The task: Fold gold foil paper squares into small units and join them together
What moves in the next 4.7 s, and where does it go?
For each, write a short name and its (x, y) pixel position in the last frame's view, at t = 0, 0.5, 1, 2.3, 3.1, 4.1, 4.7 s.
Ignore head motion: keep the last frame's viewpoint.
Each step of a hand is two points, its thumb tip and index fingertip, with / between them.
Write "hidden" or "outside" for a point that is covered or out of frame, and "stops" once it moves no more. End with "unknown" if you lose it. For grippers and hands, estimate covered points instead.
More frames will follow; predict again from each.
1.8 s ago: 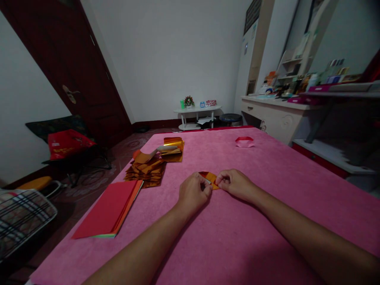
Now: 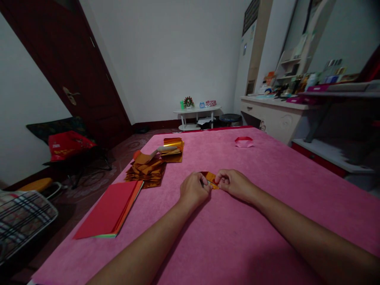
left hand: (210, 185)/(205, 184) (212, 185)/(211, 181) (211, 183)/(212, 181) (194, 172)/(200, 166) (193, 186)/(205, 186) (201, 187)/(211, 187) (194, 187)/(207, 187)
right hand: (221, 185)/(217, 184) (220, 185)/(214, 184) (221, 184)/(215, 183) (219, 187)/(211, 185) (224, 180)/(220, 183) (220, 180)/(210, 183) (213, 194)/(209, 186)

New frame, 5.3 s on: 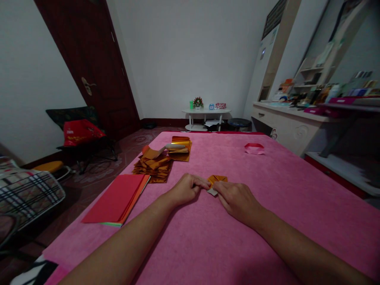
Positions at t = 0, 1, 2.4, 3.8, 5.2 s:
left hand: (198, 187)/(213, 189) (199, 189)/(213, 190) (200, 187)/(212, 189) (212, 192)/(216, 192) (210, 193)/(216, 194)

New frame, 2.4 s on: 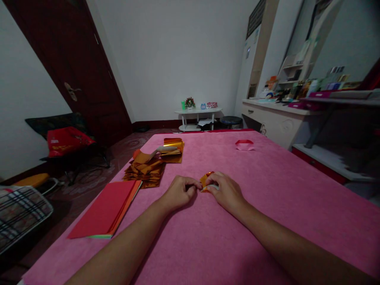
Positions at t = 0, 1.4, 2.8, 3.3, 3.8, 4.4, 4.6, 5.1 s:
left hand: (193, 188)/(205, 188) (205, 192)/(209, 191) stops
right hand: (210, 187)/(208, 185) (212, 187)/(211, 187) (214, 186)/(213, 189) (212, 186)/(211, 187) (216, 188)/(214, 187) (222, 181)/(212, 182) (223, 186)/(213, 187) (222, 185)/(219, 188)

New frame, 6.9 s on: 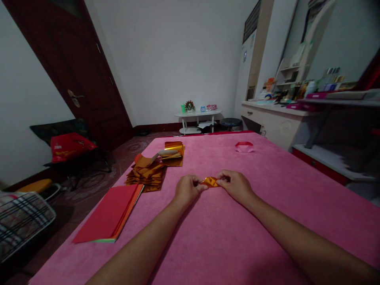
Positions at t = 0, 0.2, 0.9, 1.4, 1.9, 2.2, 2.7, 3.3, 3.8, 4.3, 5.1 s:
small folded gold foil paper: (210, 182) (211, 182) (211, 182) (212, 181) (211, 183) (208, 180) (209, 182) (209, 186) (205, 182) (204, 177) (214, 184)
left hand: (206, 187)/(203, 184) (205, 187)/(200, 183) (203, 185)/(199, 187) (204, 183)/(199, 186) (205, 184)/(201, 181) (203, 179)/(204, 179) (206, 181)/(207, 183) (209, 182)/(210, 186) (204, 177)/(204, 184) stops
right hand: (219, 182)/(217, 181) (220, 184)/(219, 183) (220, 183)/(219, 183) (220, 180)/(219, 182) (219, 183)/(219, 183) (215, 179)/(217, 180) (214, 180)/(214, 184) (211, 183)/(212, 188) (209, 182)/(215, 190) (213, 176)/(217, 185) (214, 176)/(214, 182)

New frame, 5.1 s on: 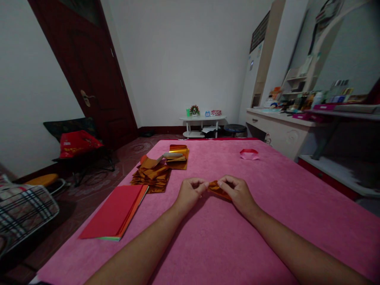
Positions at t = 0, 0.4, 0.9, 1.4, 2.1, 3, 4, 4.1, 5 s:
small folded gold foil paper: (218, 190) (219, 194) (216, 198) (214, 191) (213, 199) (219, 187) (208, 176) (208, 177) (210, 182)
left hand: (211, 184)/(211, 189) (213, 187)/(209, 193) (204, 177)/(201, 187) (212, 178)/(213, 186) (218, 186)/(214, 195) (214, 184)/(206, 196) (205, 176)/(205, 183) (205, 176)/(203, 187) (209, 186)/(207, 178)
right hand: (219, 182)/(218, 188) (217, 185)/(217, 192) (215, 186)/(217, 192) (216, 182)/(216, 188) (215, 182)/(220, 195) (226, 174)/(232, 186) (218, 180)/(217, 178) (218, 182)/(217, 179) (219, 180)/(219, 183)

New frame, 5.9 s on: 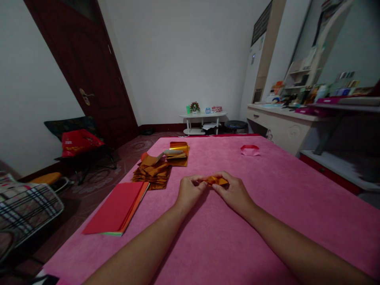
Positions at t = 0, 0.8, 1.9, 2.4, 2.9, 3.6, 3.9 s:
left hand: (207, 183)/(210, 180) (203, 180)/(201, 178) (205, 177)/(202, 187) stops
right hand: (215, 185)/(213, 179) (223, 182)/(223, 187) (219, 178)/(221, 188) stops

